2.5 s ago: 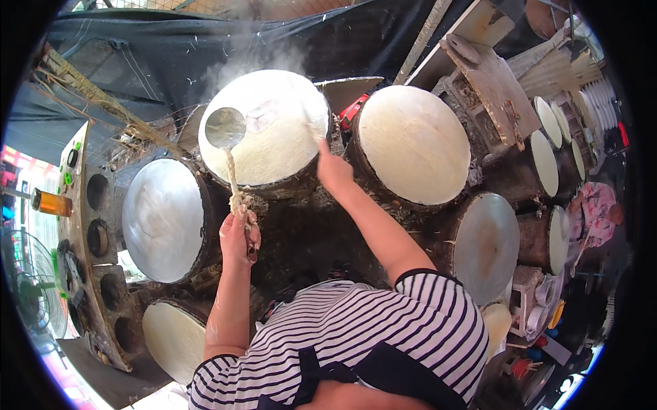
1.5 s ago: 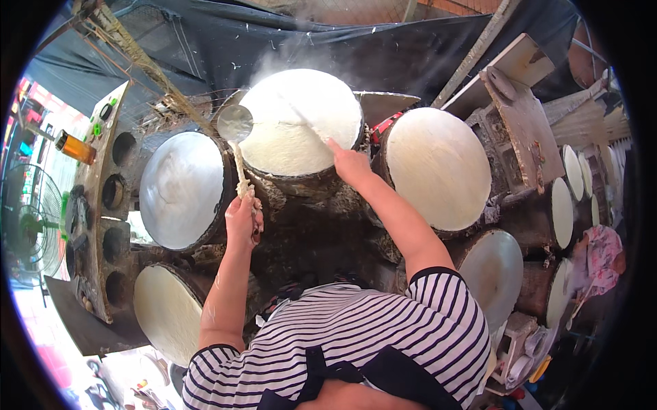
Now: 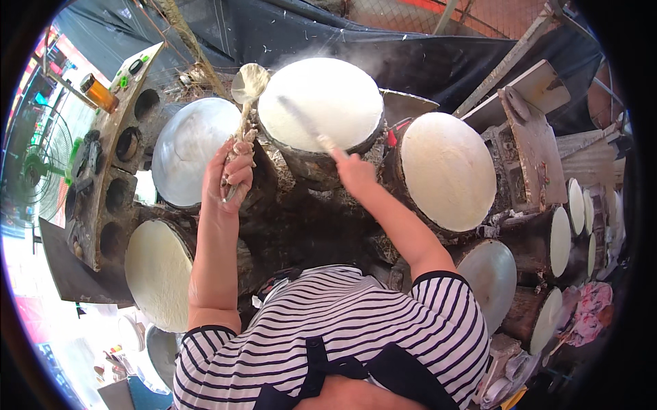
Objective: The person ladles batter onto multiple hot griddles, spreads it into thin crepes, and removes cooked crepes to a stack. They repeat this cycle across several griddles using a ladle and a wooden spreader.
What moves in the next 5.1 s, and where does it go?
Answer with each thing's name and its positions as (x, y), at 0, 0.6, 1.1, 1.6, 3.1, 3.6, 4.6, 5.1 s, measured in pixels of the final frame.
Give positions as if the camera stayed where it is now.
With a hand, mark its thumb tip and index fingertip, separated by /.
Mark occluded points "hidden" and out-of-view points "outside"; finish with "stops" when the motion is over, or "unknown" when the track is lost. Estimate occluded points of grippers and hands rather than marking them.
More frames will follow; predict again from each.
batter-coated metal ladle: (244, 118) (237, 133) (242, 132) (243, 130) (348, 160) (340, 158) (199, 398) (217, 368)
long flat spreader with wooden handle: (311, 128) (309, 131) (353, 92) (363, 98) (371, 192) (373, 184) (208, 350) (198, 351)
left hand: (230, 139)/(236, 146) (228, 157)/(239, 160) (230, 161)/(244, 159) (232, 161)/(244, 160) (352, 186)/(349, 199) (333, 178)/(343, 179) (214, 404)/(218, 401) (230, 367)/(235, 367)
right hand: (345, 166)/(342, 149) (341, 169)/(340, 154) (363, 124)/(364, 114) (370, 134)/(374, 123) (381, 246)/(388, 231) (376, 241)/(382, 226) (241, 339)/(237, 335) (203, 340)/(206, 337)

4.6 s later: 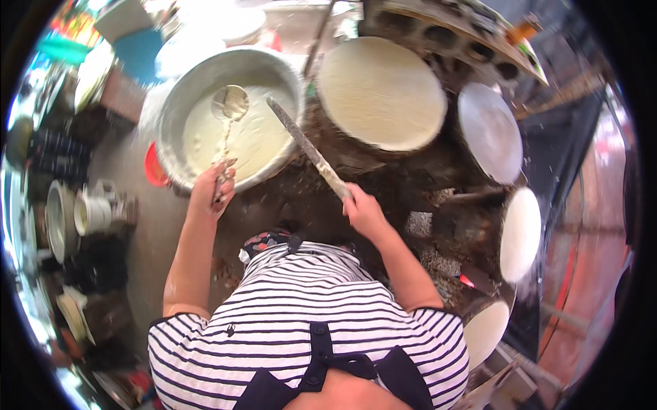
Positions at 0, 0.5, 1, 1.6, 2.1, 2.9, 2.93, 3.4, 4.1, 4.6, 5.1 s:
batter-coated metal ladle: (226, 138) (237, 144) (252, 149) (242, 114) (179, 116) (506, 105) (514, 115) (512, 149) (509, 132) (515, 114) (513, 114)
long flat spreader with wooden handle: (310, 152) (276, 126) (278, 137) (283, 101) (281, 58) (504, 173) (506, 176) (504, 186) (505, 176) (507, 158) (512, 153)
left hand: (222, 164)/(230, 168) (245, 163)/(246, 168) (259, 158)/(262, 163) (231, 127)/(228, 134) (175, 135)/(184, 139) (486, 104)/(486, 115) (497, 110)/(496, 120) (497, 160)/(493, 152) (485, 142)/(495, 131) (499, 134)/(500, 122) (508, 139)/(504, 141)
right hand: (347, 199)/(346, 192) (304, 137)/(305, 139) (305, 146)/(306, 146) (320, 109)/(319, 106) (336, 61)/(325, 53) (483, 188)/(483, 185) (487, 192)/(486, 190) (490, 207)/(489, 201) (489, 195)/(492, 190) (492, 180)/(495, 177) (501, 174)/(504, 171)

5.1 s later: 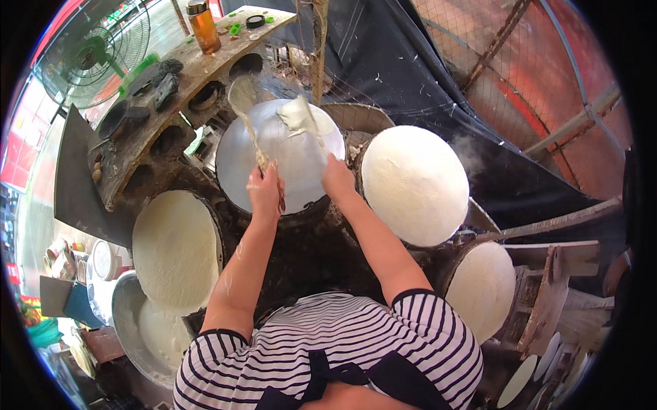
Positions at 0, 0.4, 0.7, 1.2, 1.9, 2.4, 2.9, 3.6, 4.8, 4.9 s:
batter-coated metal ladle: (253, 135) (247, 153) (243, 157) (231, 162) (220, 166) (213, 178) (202, 186) (192, 199) (176, 228) (179, 226)
long flat spreader with wooden handle: (318, 138) (315, 134) (299, 140) (302, 142) (274, 146) (268, 149) (266, 156) (270, 141) (256, 219) (239, 218)
left hand: (275, 163)/(275, 169) (270, 186)/(272, 191) (262, 189)/(266, 193) (250, 195)/(254, 200) (239, 198)/(244, 200) (233, 209)/(239, 205) (225, 218)/(230, 212) (214, 233)/(225, 236) (190, 264)/(198, 262) (193, 264)/(200, 263)
right hand: (329, 172)/(331, 163) (327, 168)/(328, 161) (317, 169)/(316, 163) (310, 177)/(311, 167) (299, 174)/(296, 170) (301, 171)/(296, 165) (309, 165)/(302, 163) (308, 143)/(296, 141) (258, 242)/(251, 253) (247, 235)/(243, 249)

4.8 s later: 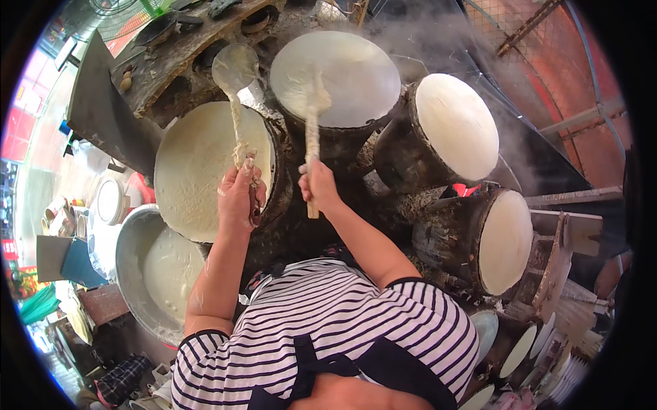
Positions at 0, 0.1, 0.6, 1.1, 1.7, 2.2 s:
batter-coated metal ladle: (237, 121) (244, 118) (271, 117) (297, 119) (329, 112) (328, 109)
long flat spreader with wooden handle: (312, 133) (291, 133) (300, 130) (317, 135) (376, 131) (388, 109)
left hand: (249, 163)/(256, 163) (253, 162)/(259, 165) (278, 162)/(281, 165) (306, 162)/(308, 162) (335, 150)/(338, 154) (334, 147)/(338, 149)
right hand: (311, 157)/(301, 170) (299, 151)/(292, 167) (313, 156)/(306, 173) (337, 160)/(332, 180) (382, 146)/(380, 167) (394, 130)/(392, 149)

